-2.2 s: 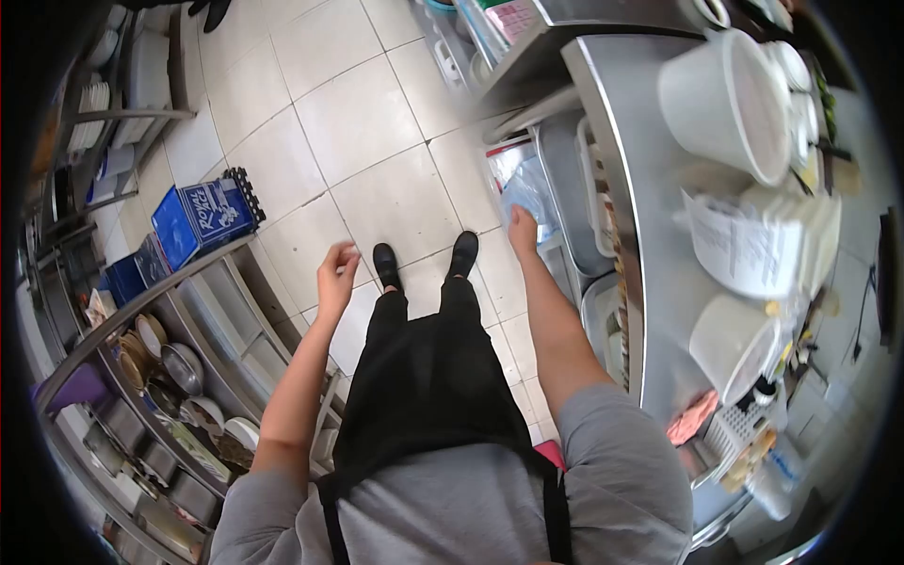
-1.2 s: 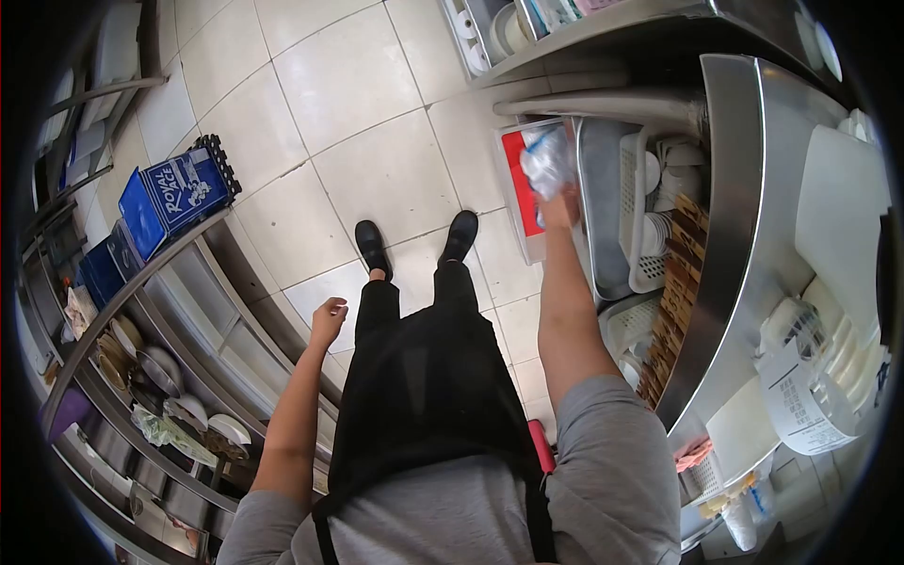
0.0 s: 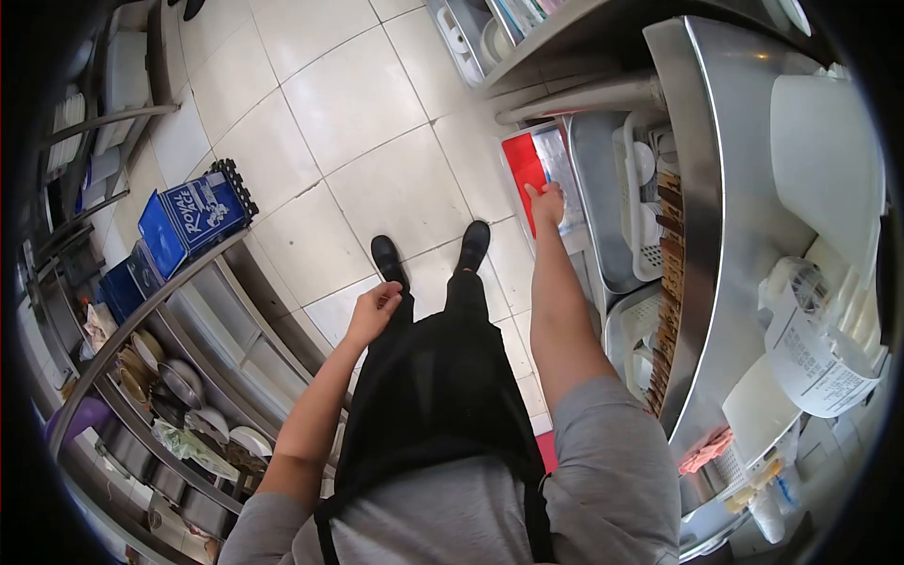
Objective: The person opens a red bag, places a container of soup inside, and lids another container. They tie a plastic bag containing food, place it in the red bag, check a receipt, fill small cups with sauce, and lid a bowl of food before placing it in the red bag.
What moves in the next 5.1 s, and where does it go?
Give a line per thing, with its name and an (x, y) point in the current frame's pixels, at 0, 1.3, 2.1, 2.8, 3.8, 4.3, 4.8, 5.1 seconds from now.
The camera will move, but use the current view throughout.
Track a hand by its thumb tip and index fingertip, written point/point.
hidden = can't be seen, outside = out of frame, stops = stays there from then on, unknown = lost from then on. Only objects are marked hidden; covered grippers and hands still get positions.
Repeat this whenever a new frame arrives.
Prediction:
red tote bag: (525, 172) hidden hidden hidden hidden (271, 425) hidden hidden
white lidded tub: (829, 162) (829, 162) (829, 162) (829, 162) (829, 162) (829, 162) (841, 134) hidden
right hand: (533, 182)/(544, 184) outside outside outside (582, 495)/(587, 472) (444, 513)/(492, 471) unknown

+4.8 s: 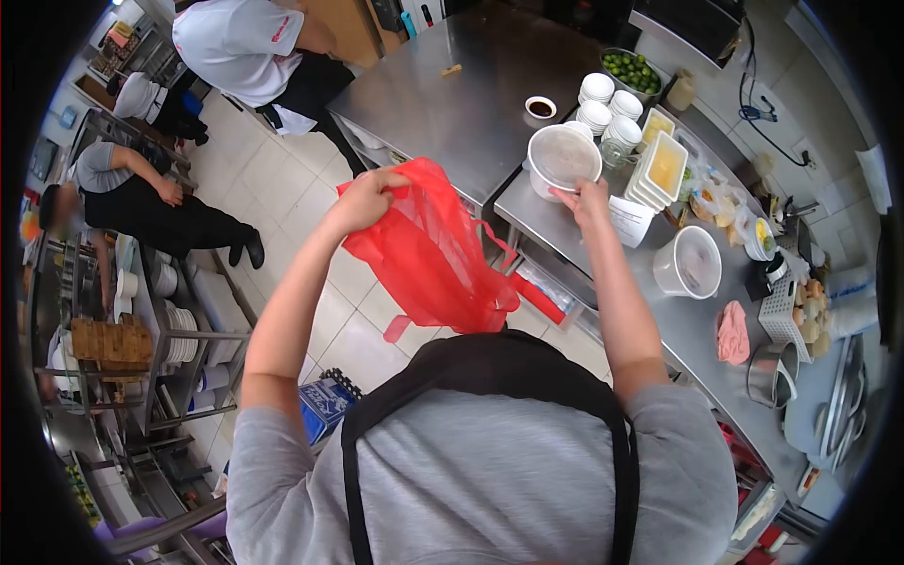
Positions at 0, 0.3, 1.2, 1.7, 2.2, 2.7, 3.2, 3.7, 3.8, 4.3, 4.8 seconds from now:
red tote bag: (431, 251) (421, 225) (401, 76) (457, 145) (456, 136) (466, 144) (470, 151) (456, 89) (424, 136) (453, 119) (461, 139)
white lidded tub: (564, 161) (544, 157) (434, 104) (434, 123) hidden hidden hidden hidden hidden (475, 106) hidden
white lidded tub: (688, 263) (688, 263) (688, 263) (688, 263) (688, 263) (688, 263) (719, 257) (425, 124) (453, 91) (496, 77) (493, 75)
left hand: (384, 196)/(412, 182) (404, 133)/(426, 121) (372, 51)/(389, 20) (371, 98)/(365, 74) (352, 124)/(355, 99) (383, 151)/(387, 133) (412, 124)/(422, 106) (405, 44)/(416, 25) (398, 45)/(409, 25) (436, 26)/(446, 11) (384, 1)/(384, 3)
right hand: (575, 178)/(585, 165) (572, 191)/(577, 162) (450, 106)/(454, 85) (457, 120)/(454, 114) (504, 104)/(500, 105) (720, 194)/(724, 182) (740, 287)/(751, 275) (479, 122)/(464, 109) (493, 95)/(487, 84) (538, 78)/(543, 80) (367, 51)/(367, 48)

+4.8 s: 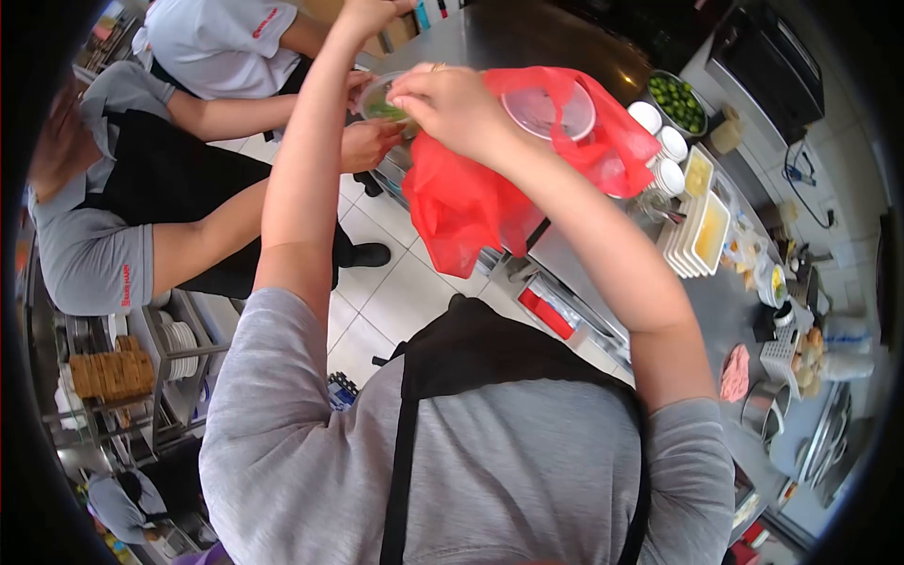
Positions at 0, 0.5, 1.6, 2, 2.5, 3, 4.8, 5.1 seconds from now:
clear soup container: (387, 105) (387, 105) (406, 37) (552, 36) (769, 324) (741, 383) (725, 352) (725, 352)
left hand: (412, 3)/(411, 5) (353, 92)/(354, 96) (369, 24)/(368, 25) outside (773, 256)/(772, 254) (742, 350)/(741, 348) unknown
right hand: (400, 96)/(398, 87) (434, 92)/(439, 87) (459, 19)/(458, 24) (632, 42)/(631, 45) (802, 346)/(796, 349) (759, 401)/(757, 401) unknown

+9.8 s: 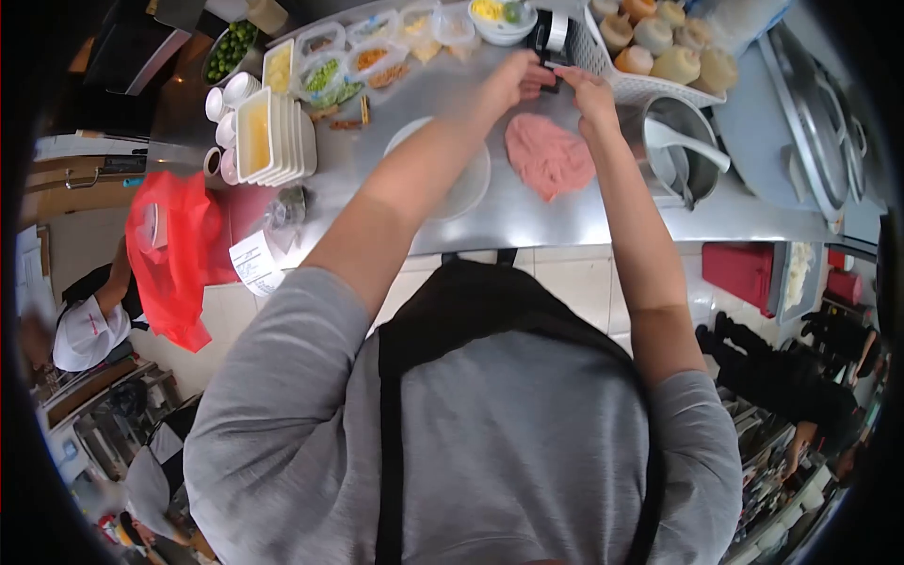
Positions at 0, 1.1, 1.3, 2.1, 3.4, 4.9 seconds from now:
clear soup container: (455, 177) (455, 177) (455, 177) (438, 170) (435, 176) (435, 176)
clear round lid: (455, 174) (455, 174) (455, 174) (438, 165) (434, 173) (434, 173)
left hand: (536, 53)/(552, 68) (407, 130)/(410, 133) (402, 132)/(407, 130) (432, 227)/(397, 134) (462, 66)/(432, 20) (366, 149)/(399, 132)
right hand: (564, 68)/(557, 65) (466, 208)/(475, 200) (471, 199)/(476, 182) (472, 205)/(495, 133) unknown

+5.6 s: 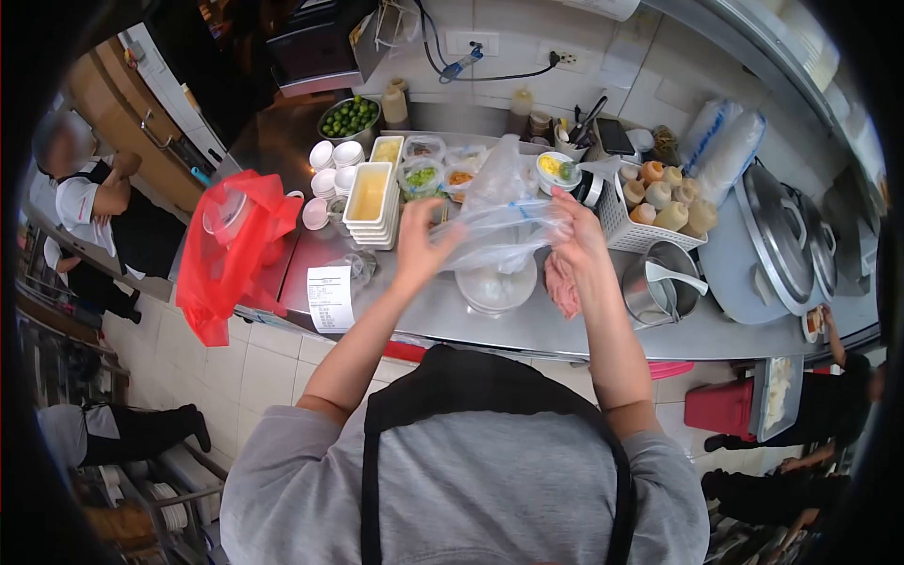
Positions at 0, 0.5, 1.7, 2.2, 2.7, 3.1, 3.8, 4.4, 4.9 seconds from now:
clear soup container: (496, 278) (496, 278) (507, 279) (549, 298) (470, 248) (470, 255) (478, 251) (478, 251) (478, 263)
clear round lid: (496, 275) (496, 275) (508, 275) (550, 294) (469, 243) (470, 251) (477, 246) (477, 246) (478, 259)
clear plastic bag: (501, 219) (513, 209) (453, 205) (482, 258) (465, 290) (441, 271) (477, 240) (487, 240) (464, 252)
left hand: (446, 213)/(444, 209) (472, 201)/(483, 186) (400, 206)/(409, 179) (438, 262)/(448, 241) (451, 281)/(444, 244) (437, 262)/(432, 233) (453, 221)/(455, 215) (419, 242)/(417, 240) (464, 287)/(453, 221)
right hand: (559, 191)/(554, 185) (549, 206)/(549, 203) (534, 299)/(541, 268) (584, 317)/(584, 279) (504, 262)/(503, 233) (507, 256)/(502, 232) (492, 212)/(495, 207) (552, 202)/(549, 199) (487, 248)/(475, 237)

